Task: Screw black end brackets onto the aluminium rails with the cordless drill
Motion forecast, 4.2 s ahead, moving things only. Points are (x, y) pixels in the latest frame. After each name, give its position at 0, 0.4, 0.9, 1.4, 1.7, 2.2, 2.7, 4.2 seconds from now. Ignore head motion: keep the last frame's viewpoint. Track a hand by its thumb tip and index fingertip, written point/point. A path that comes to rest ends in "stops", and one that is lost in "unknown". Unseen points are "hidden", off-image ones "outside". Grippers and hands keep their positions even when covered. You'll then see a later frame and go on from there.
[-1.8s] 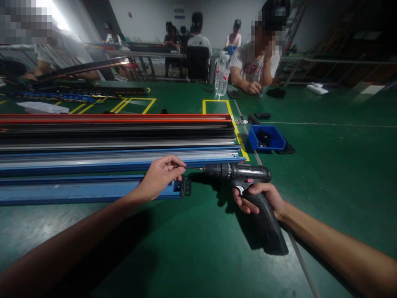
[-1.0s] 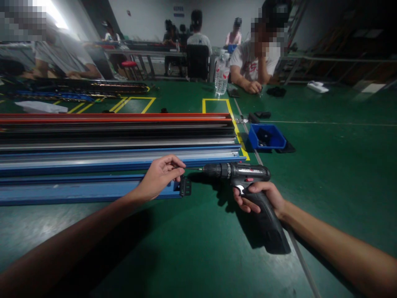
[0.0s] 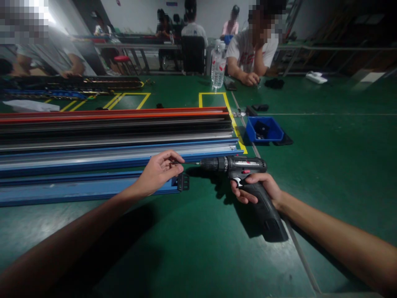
black cordless drill: (249, 178) (250, 178) (254, 180) (261, 177) (261, 175) (259, 176) (259, 178) (255, 180)
left hand: (186, 168)/(182, 164) (186, 173)/(181, 157) (186, 177)/(183, 157) (174, 165)/(177, 159) (172, 164)/(176, 160) (179, 164)/(177, 163) stops
right hand: (247, 181)/(236, 186) (249, 183)/(236, 188) (255, 184)/(239, 189) (261, 183)/(246, 185) (255, 178)/(246, 179) (255, 181)/(242, 185) (255, 183)/(244, 187) (251, 185)/(239, 189)

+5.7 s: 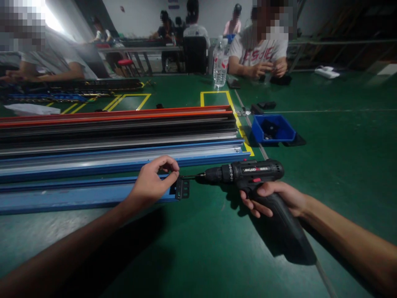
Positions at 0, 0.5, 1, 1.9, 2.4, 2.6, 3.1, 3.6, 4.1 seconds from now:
left hand: (178, 171)/(176, 172) (179, 171)/(177, 172) (178, 172)/(178, 173) (177, 172)/(178, 174) (178, 176)/(181, 180) stops
right hand: (259, 193)/(243, 198) (258, 191)/(243, 198) (257, 188)/(243, 197) (257, 186)/(244, 196) (257, 184)/(243, 195) stops

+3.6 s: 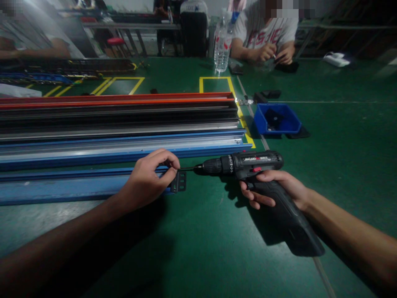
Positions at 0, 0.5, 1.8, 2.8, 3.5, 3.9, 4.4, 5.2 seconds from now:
left hand: (175, 167)/(176, 170) (174, 167)/(177, 170) (175, 171)/(180, 177) (176, 174)/(180, 180) (177, 175)/(180, 180) (178, 177)/(181, 180) stops

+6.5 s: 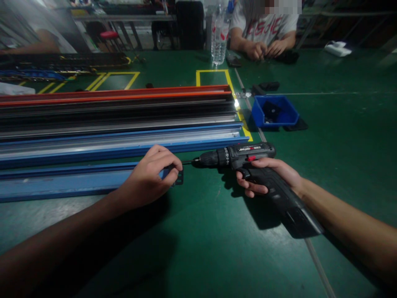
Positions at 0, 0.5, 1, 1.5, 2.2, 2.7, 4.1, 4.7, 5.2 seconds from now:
black cordless drill: (259, 165) (259, 165) (259, 165) (258, 165) (258, 165) (258, 166) (259, 166) (261, 171) (261, 173)
left hand: (176, 166)/(179, 172) (176, 169)/(181, 176) (177, 171)/(181, 178) (178, 169)/(181, 177) (178, 170)/(182, 177) (178, 171)/(181, 178) (175, 164)/(181, 173) (172, 158)/(177, 168) (172, 158)/(176, 168)
right hand: (251, 163)/(239, 176) (251, 162)/(239, 176) (251, 163)/(239, 177) (251, 162)/(239, 176) (251, 162)/(238, 176) (252, 163)/(238, 177) (250, 164)/(239, 176) (255, 171)/(238, 180) (258, 176)/(237, 183)

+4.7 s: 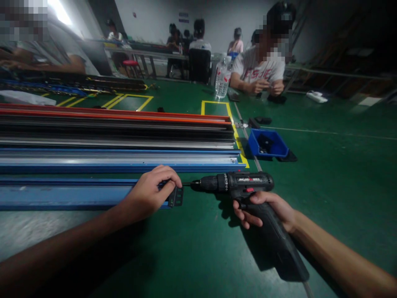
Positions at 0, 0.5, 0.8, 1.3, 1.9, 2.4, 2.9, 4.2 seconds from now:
left hand: (175, 179)/(178, 189) (175, 179)/(178, 189) (175, 179)/(177, 189) (174, 179)/(177, 189) (164, 169)/(171, 173) (168, 172)/(171, 177) (169, 172)/(171, 177) (170, 174)/(170, 181)
right hand: (251, 198)/(235, 207) (254, 204)/(234, 209) (249, 189)/(234, 208) (251, 206)/(237, 210) (250, 204)/(240, 213) (248, 203)/(241, 212) (249, 202)/(238, 212) (248, 204)/(241, 214)

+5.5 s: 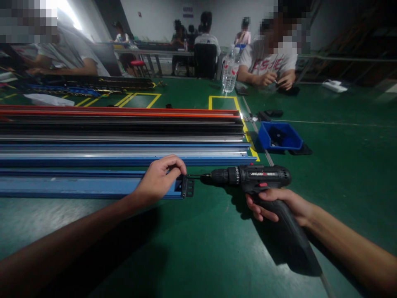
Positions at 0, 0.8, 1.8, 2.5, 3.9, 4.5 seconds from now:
right hand: (261, 195)/(251, 204) (261, 189)/(250, 199) (260, 187)/(249, 197) stops

